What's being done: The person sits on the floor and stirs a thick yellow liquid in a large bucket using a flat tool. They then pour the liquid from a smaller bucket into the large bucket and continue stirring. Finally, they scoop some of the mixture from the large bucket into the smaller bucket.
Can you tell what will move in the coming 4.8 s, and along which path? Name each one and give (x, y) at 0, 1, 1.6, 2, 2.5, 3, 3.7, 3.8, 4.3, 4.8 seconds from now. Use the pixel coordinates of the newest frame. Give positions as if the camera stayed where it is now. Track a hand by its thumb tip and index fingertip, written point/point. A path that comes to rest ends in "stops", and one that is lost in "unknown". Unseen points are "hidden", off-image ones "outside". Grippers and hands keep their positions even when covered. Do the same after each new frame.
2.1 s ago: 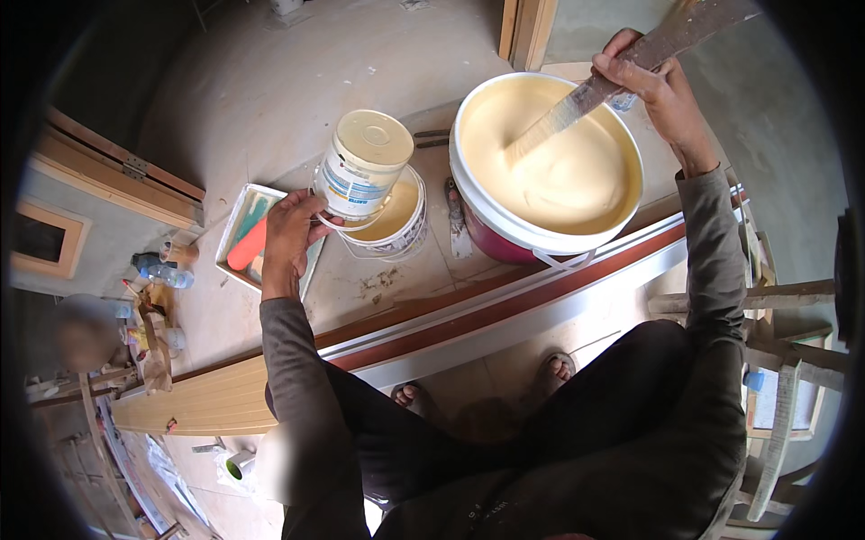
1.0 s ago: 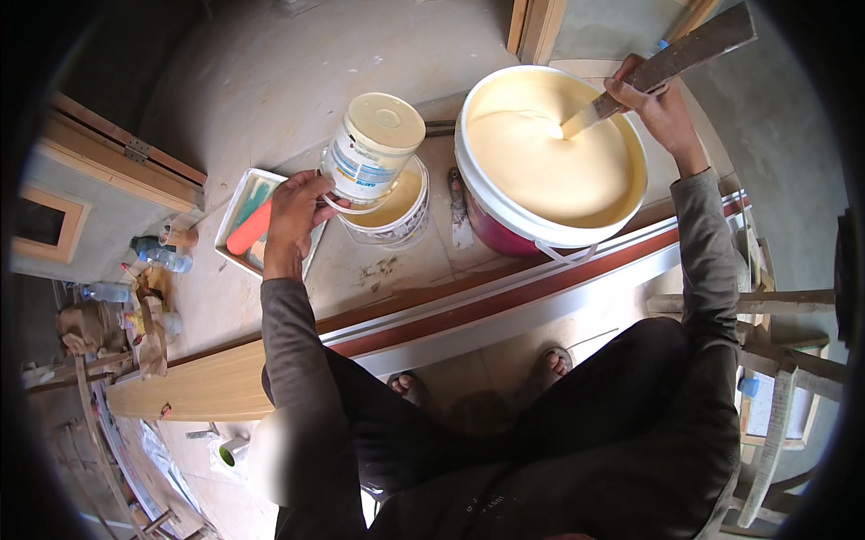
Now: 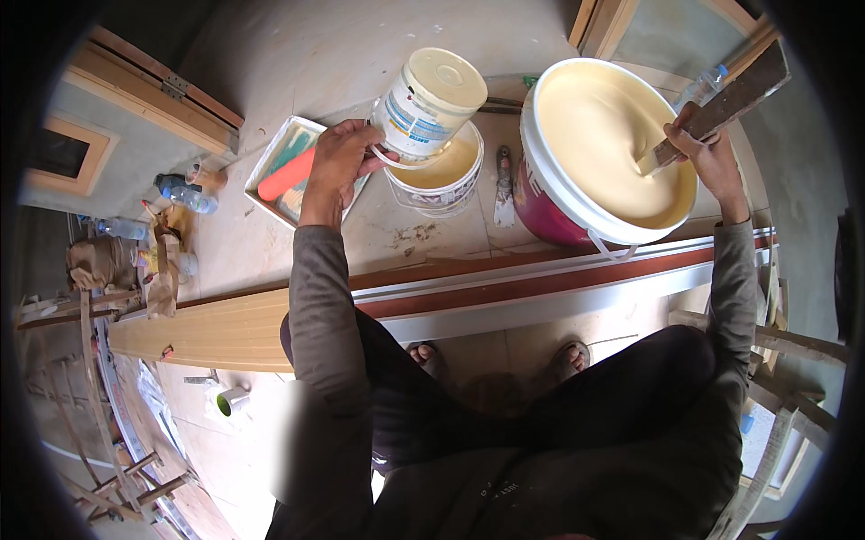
flat wooden stirring stick: (705, 120) (716, 126) (723, 128) (687, 129) (713, 126) (715, 101) (716, 99) (728, 105) (666, 76) (706, 89)
right hand: (671, 124)/(676, 130) (690, 119)/(689, 125) (686, 126)/(687, 126) (718, 104)/(719, 105) (680, 130)/(684, 129) (705, 84)/(706, 86) (712, 80)/(713, 83) (696, 99)/(700, 102) (608, 107)/(618, 109) (668, 105)/(673, 107)

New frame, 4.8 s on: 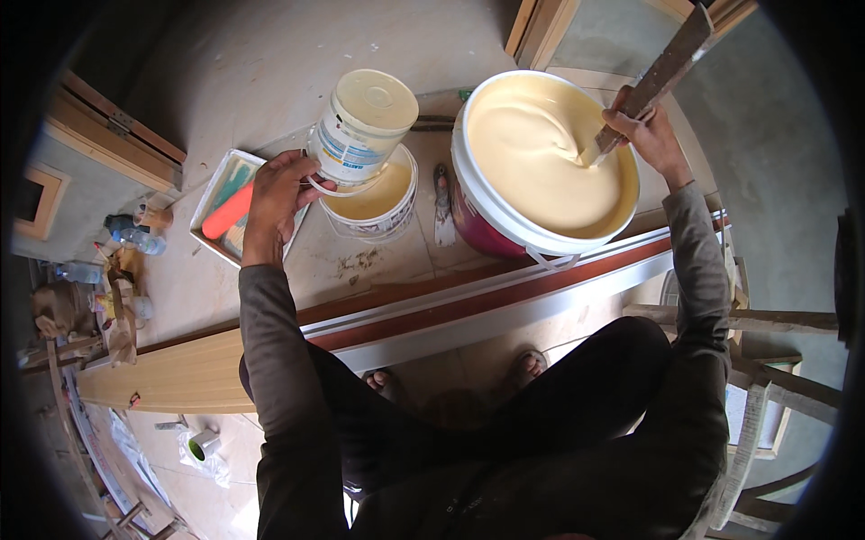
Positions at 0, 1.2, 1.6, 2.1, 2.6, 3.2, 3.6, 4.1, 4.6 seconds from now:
flat wooden stirring stick: (646, 92) (616, 57) (632, 108) (615, 60) (612, 90) (527, 77) (597, 61) (684, 161) (675, 97)
small white paint tub with blue label: (362, 128) (359, 122) (366, 119) (365, 118) (366, 115) (376, 107) (382, 105) (369, 107) (369, 103)
left hand: (314, 161)/(317, 158) (310, 153)/(313, 153) (319, 151)/(321, 149) (316, 148)/(317, 147) (317, 147)/(318, 145) (325, 140)/(325, 137) (330, 136)/(331, 135) (316, 140)/(318, 139) (319, 135)/(320, 133)
right hand: (606, 112)/(612, 113) (571, 74)/(574, 79) (584, 138)/(589, 139) (578, 79)/(580, 80) (568, 136)/(578, 137) (505, 140)/(505, 128) (568, 91)/(572, 89) (675, 146)/(672, 147) (653, 90)/(653, 89)

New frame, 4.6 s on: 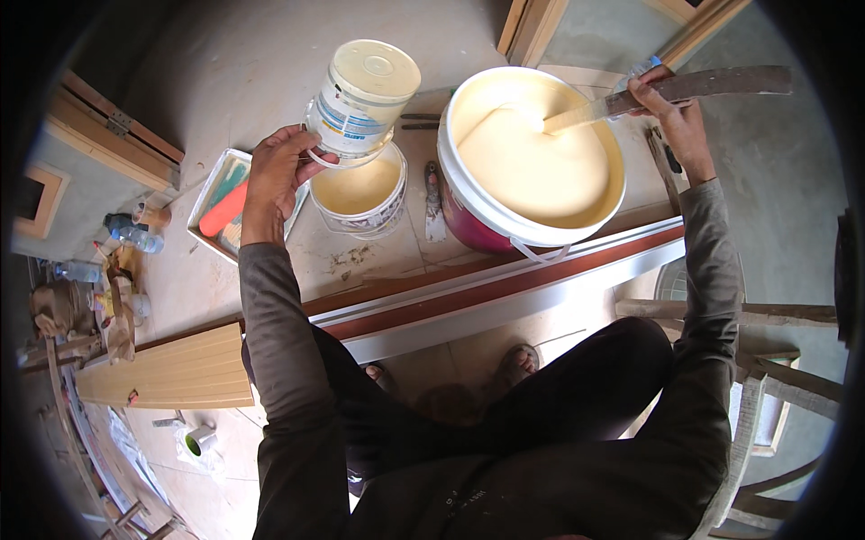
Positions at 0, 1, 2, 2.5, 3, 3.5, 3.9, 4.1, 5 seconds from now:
flat wooden stirring stick: (662, 92) (661, 108) (655, 115) (660, 123) (655, 130) (650, 99) (653, 122) (649, 119) (587, 81)
small white paint tub with blue label: (362, 101) (353, 104) (338, 107) (334, 110) (329, 112) (328, 112) (340, 106) (351, 103) (329, 107)
left hand: (314, 133)/(316, 130) (311, 134)/(314, 132) (310, 136)/(314, 131) (310, 136)/(312, 131) (310, 139)/(314, 135) (308, 136)/(311, 133) (306, 138)/(308, 135) (308, 136)/(311, 134) (301, 151)/(307, 147)
right hand: (639, 85)/(640, 84) (638, 100)/(639, 100) (619, 116)/(624, 119) (674, 105)/(672, 104) (620, 135)/(624, 137) (653, 82)/(656, 85) (616, 134)/(620, 131) (624, 114)/(623, 117) (566, 80)/(570, 85)

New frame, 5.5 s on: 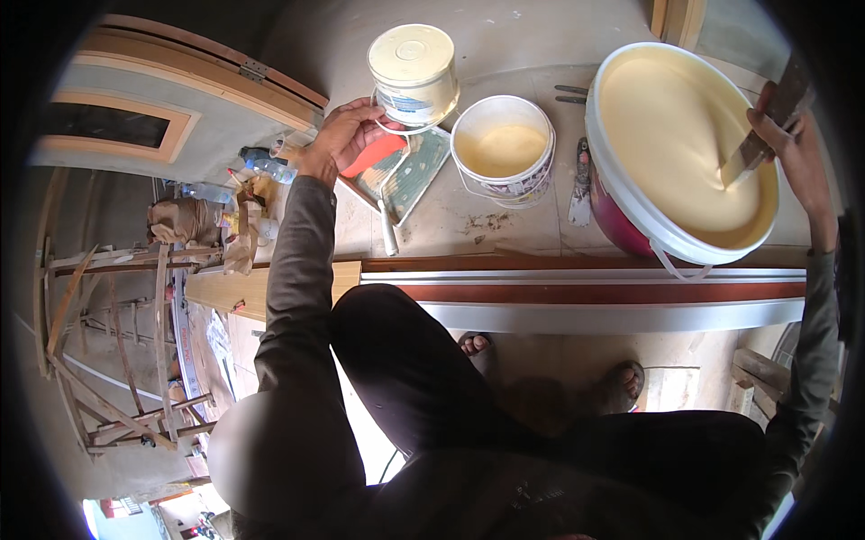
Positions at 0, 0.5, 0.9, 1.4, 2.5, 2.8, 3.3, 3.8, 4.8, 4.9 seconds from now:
flat wooden stirring stick: (770, 124) (775, 145) (764, 137) (741, 99) (755, 108) (744, 108) (760, 93) (744, 94) (716, 55) (721, 47)
small white paint tub with blue label: (414, 76) (394, 167) (399, 174) stops
medium white bucket with worn purple label: (503, 148) (503, 148) (503, 148) (503, 148) (508, 147) (506, 148) (491, 156) (475, 110) (497, 66) (498, 54)
left hand: (381, 111)/(387, 109) (396, 199)/(398, 196) (399, 201)/(403, 203) (455, 174)/(469, 182) (486, 170)/(479, 157) (482, 175)/(478, 152) (452, 177)/(451, 135) (407, 114)/(425, 75) (404, 34)/outside (414, 13)/outside
right hand: (753, 111)/(756, 113) (768, 124)/(768, 128) (738, 133)/(745, 135) (716, 107)/(722, 104) (731, 113)/(737, 122) (722, 104)/(721, 107) (750, 76)/(753, 79) (715, 99)/(716, 100) (693, 66)/(693, 71) (702, 60)/(706, 66)

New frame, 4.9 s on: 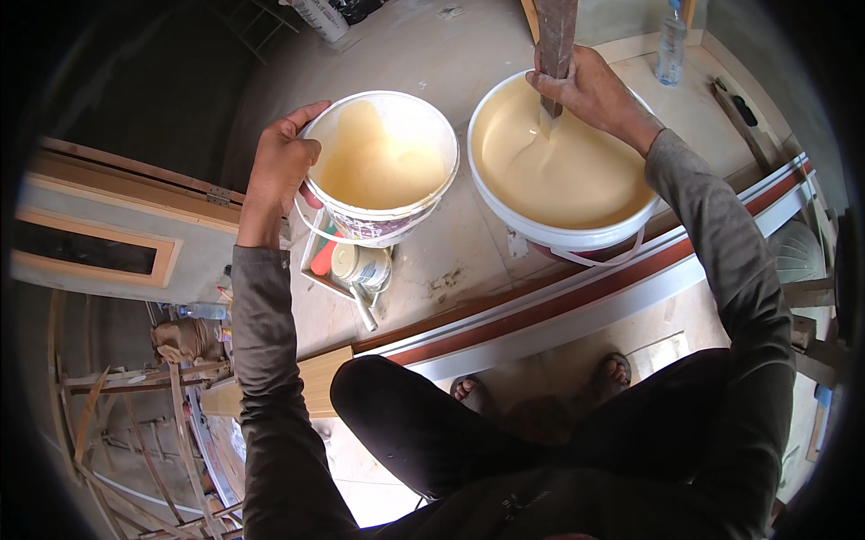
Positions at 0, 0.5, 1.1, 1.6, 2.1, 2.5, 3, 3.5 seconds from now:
flat wooden stirring stick: (554, 51) (620, 56) (623, 62) stops
medium white bucket with worn purple label: (378, 162) (420, 129) (424, 121) (431, 117) (435, 112) (450, 107) (480, 112) (462, 78)
left hand: (317, 149)/(331, 108) (355, 89)/(389, 62) (388, 56)/(421, 40) (408, 45)/(435, 32) (436, 35)/(460, 31) (465, 30)/(480, 30) (511, 40)/(514, 38) (533, 32)/(524, 31)
right hand: (539, 76)/(551, 75) (609, 45)/(616, 54) (613, 51)/(618, 57) (611, 52)/(616, 55) (613, 53)/(619, 60) stops

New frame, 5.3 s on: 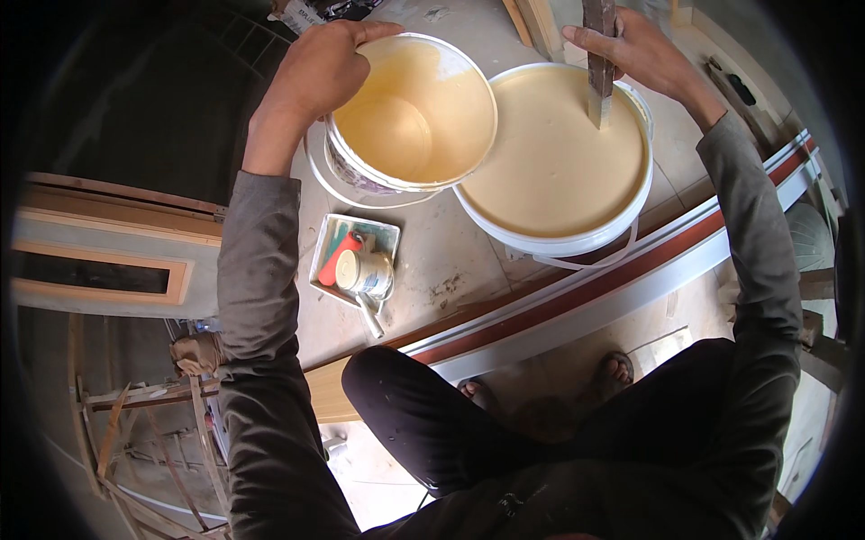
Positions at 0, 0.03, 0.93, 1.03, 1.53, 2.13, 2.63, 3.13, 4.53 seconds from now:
flat wooden stirring stick: (600, 47) (601, 46) (506, 85) (497, 80) (572, 51) (495, 62) (517, 82) (487, 58) (543, 64)
medium white bucket with worn purple label: (408, 116) (403, 118) (443, 238) (448, 234) (418, 247) stops
left hand: (346, 61)/(388, 32) (338, 70)/(379, 37) (405, 243)/(403, 215) (411, 242)/(407, 213) (407, 66)/(384, 45) outside outside unknown
right hand: (572, 33)/(596, 51) (575, 35)/(601, 51) (516, 137)/(520, 120) (505, 127)/(510, 113) (557, 91)/(567, 84) (515, 95)/(527, 86) (523, 133)/(527, 120) (492, 73)/(507, 63) (545, 101)/(552, 92)

